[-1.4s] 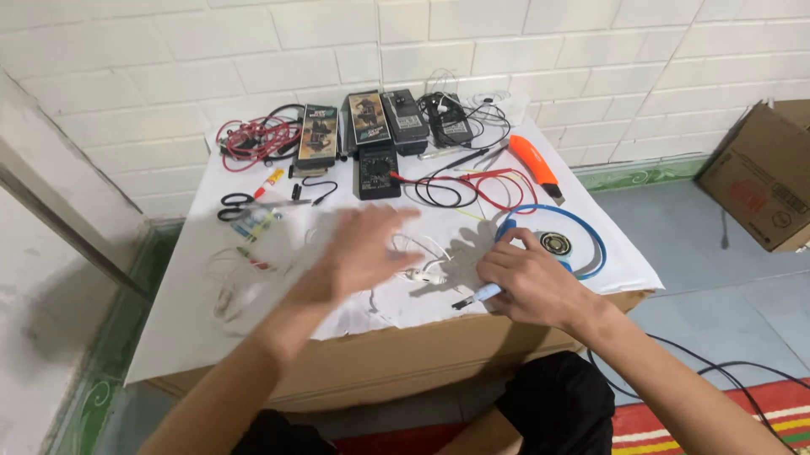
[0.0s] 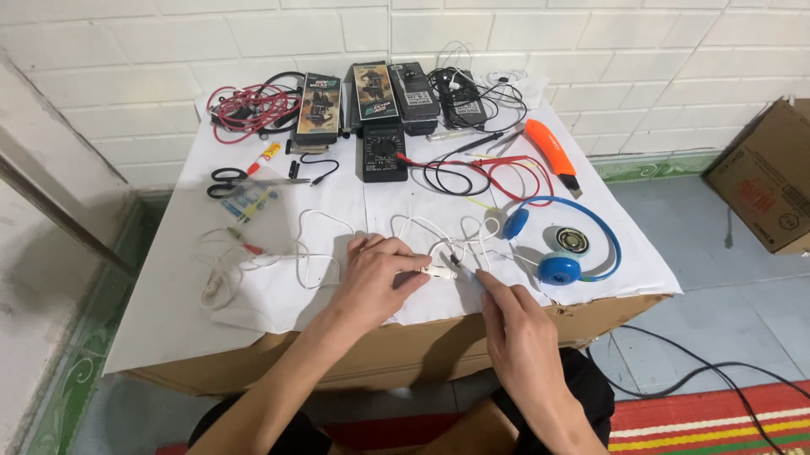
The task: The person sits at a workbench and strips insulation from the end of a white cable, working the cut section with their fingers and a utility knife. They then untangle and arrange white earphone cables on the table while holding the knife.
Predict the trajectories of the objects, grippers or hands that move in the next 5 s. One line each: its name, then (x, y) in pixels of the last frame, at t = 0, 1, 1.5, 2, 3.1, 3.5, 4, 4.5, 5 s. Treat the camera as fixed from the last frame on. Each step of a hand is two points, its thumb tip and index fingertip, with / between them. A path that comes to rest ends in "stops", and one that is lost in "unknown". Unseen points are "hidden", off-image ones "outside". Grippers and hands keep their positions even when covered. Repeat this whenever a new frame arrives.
light blue utility knife: (478, 283) (482, 279) (476, 286) (453, 294) (489, 311) (451, 275) (447, 288) (453, 285) (453, 295)
tangled white earphone cable: (433, 265) (438, 260) (438, 260) (429, 265) (430, 257) (425, 256) (431, 264) (441, 262) (460, 259)
small dark blade piece: (454, 259) (468, 254) (465, 266) (441, 272) (474, 289) (443, 256) (423, 267) (442, 259) (432, 261)
left hand: (426, 279)/(429, 264) (427, 271)/(424, 270) (404, 278)/(415, 258) (402, 277)/(407, 267) (407, 264)/(421, 243) (401, 262)/(412, 239) (425, 274)/(433, 237) (423, 259)/(416, 267) (460, 278)/(451, 257)
right hand: (486, 302)/(483, 274) (477, 293)/(477, 262) (476, 296)/(474, 272) (457, 298)/(455, 273) (488, 316)/(491, 294) (446, 282)/(455, 251) (448, 295)/(447, 270) (453, 302)/(457, 268) (450, 303)/(447, 280)

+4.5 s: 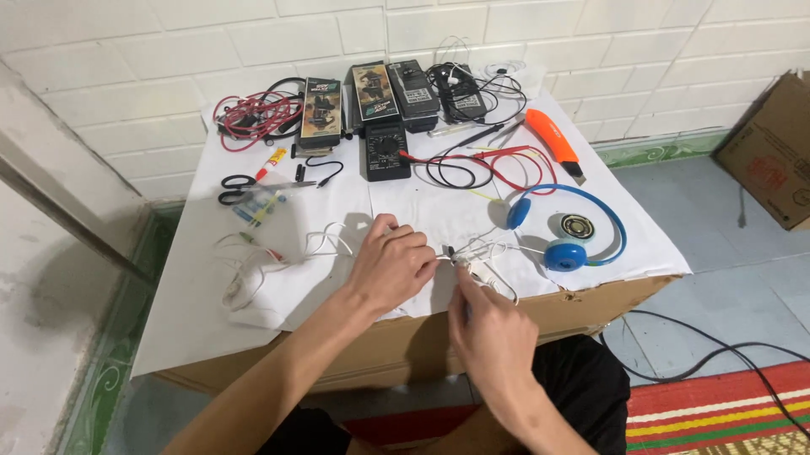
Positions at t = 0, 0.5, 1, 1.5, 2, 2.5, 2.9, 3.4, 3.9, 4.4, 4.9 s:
light blue utility knife: (463, 281) (464, 291) (452, 251) (472, 265) (433, 281) (458, 267) (419, 282) (430, 221) (425, 187) (475, 210) (502, 319)
tangled white earphone cable: (451, 259) (469, 255) (464, 224) (455, 240) (429, 251) (415, 245) (412, 242) (390, 237) (398, 224) (415, 224) (442, 228)
small dark blade piece: (451, 252) (441, 254) (432, 257) (457, 255) (401, 275) (400, 282) (399, 288) (399, 288) (399, 288) (399, 288) (424, 289)
blue headphones: (568, 227) (568, 227) (570, 250) (564, 235) stops
left hand: (433, 257)/(427, 265) (470, 274)/(461, 254) (468, 213)/(469, 206) (435, 253)/(444, 224) (394, 277)/(396, 240) (358, 286)/(372, 262) (373, 267)/(374, 261) (366, 244)/(358, 241) (361, 230)/(361, 231) (359, 243)/(366, 223) (427, 277)/(428, 274)
right hand: (464, 297)/(467, 264) (462, 298)/(457, 276) (452, 262)/(446, 250) (468, 273)/(464, 257) (433, 286)/(426, 272) (448, 269)/(446, 261) (414, 280)/(410, 258) (428, 242)/(435, 219) (427, 227)/(434, 205) (466, 226)/(474, 211) (498, 328)/(500, 309)

